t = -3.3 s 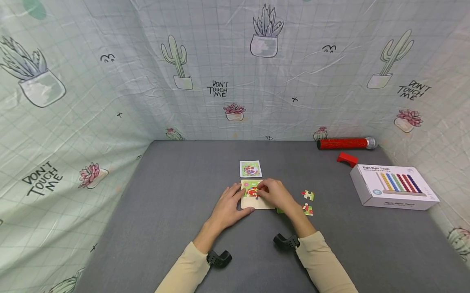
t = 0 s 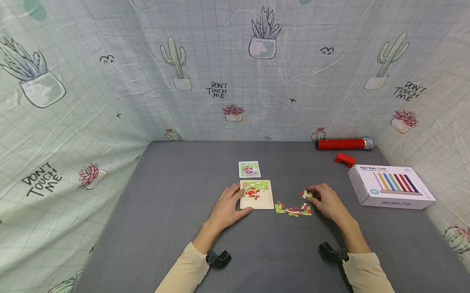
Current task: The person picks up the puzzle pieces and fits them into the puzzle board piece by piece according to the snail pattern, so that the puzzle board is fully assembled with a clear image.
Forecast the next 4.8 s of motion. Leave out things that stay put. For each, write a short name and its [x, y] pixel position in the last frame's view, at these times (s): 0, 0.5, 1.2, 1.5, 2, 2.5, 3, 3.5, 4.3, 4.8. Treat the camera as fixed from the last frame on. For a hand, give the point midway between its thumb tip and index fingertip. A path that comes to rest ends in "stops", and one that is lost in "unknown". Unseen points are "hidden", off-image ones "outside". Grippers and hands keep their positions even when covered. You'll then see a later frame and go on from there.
green and red side puzzle piece: [307, 195] [308, 195] [295, 187] [284, 185] [270, 189] [265, 191] stops
right hand: [307, 195] [307, 196] [297, 188] [287, 186] [272, 188] [265, 191] [264, 193] stops

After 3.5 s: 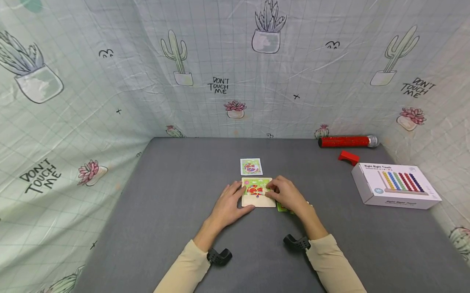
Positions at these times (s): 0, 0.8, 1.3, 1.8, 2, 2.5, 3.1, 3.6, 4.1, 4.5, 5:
right hand: [264, 192] [263, 193] [263, 192] [265, 191] [267, 191] [276, 199] [278, 205] [278, 207] [278, 207] [278, 204] [280, 204]

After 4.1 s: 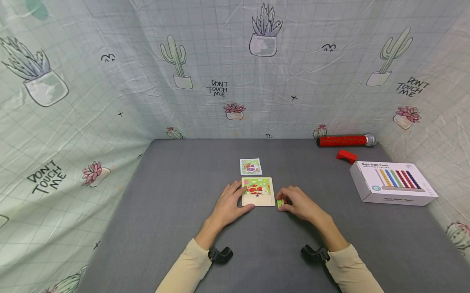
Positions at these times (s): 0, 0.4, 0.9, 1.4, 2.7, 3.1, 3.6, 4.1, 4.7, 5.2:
mostly green corner puzzle piece: [281, 203] [281, 203] [281, 202] [277, 199] [250, 195] stops
right hand: [277, 206] [278, 203] [279, 203] [275, 197] [250, 194] [248, 195] [249, 199] [249, 195] [257, 195] [270, 197]

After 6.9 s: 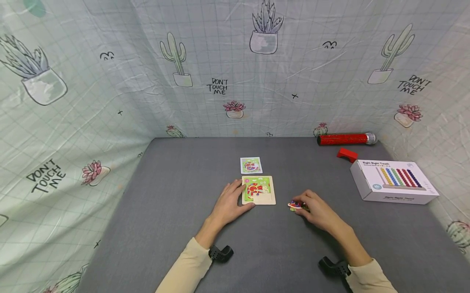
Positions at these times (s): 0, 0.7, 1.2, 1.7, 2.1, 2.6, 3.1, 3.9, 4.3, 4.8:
red and purple striped puzzle piece: [295, 205] [293, 206] [282, 199] [268, 194] [261, 194] stops
right hand: [294, 207] [294, 206] [284, 200] [270, 195] [263, 194] [259, 195] [258, 198] [260, 197] [271, 197] [289, 200]

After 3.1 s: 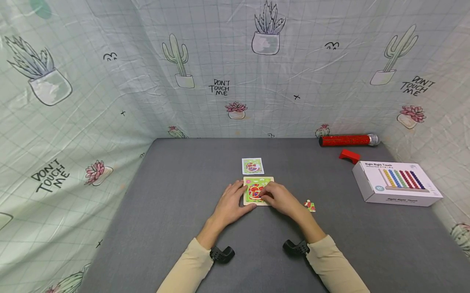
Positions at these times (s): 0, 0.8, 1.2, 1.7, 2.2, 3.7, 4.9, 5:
red and green corner puzzle piece: [310, 207] [310, 207] [310, 206] [310, 206] [310, 205] [311, 205] [283, 196] [280, 196]
right hand: [259, 198] [262, 198] [273, 198] [290, 201] [301, 205] [307, 206] [280, 194] [277, 194]

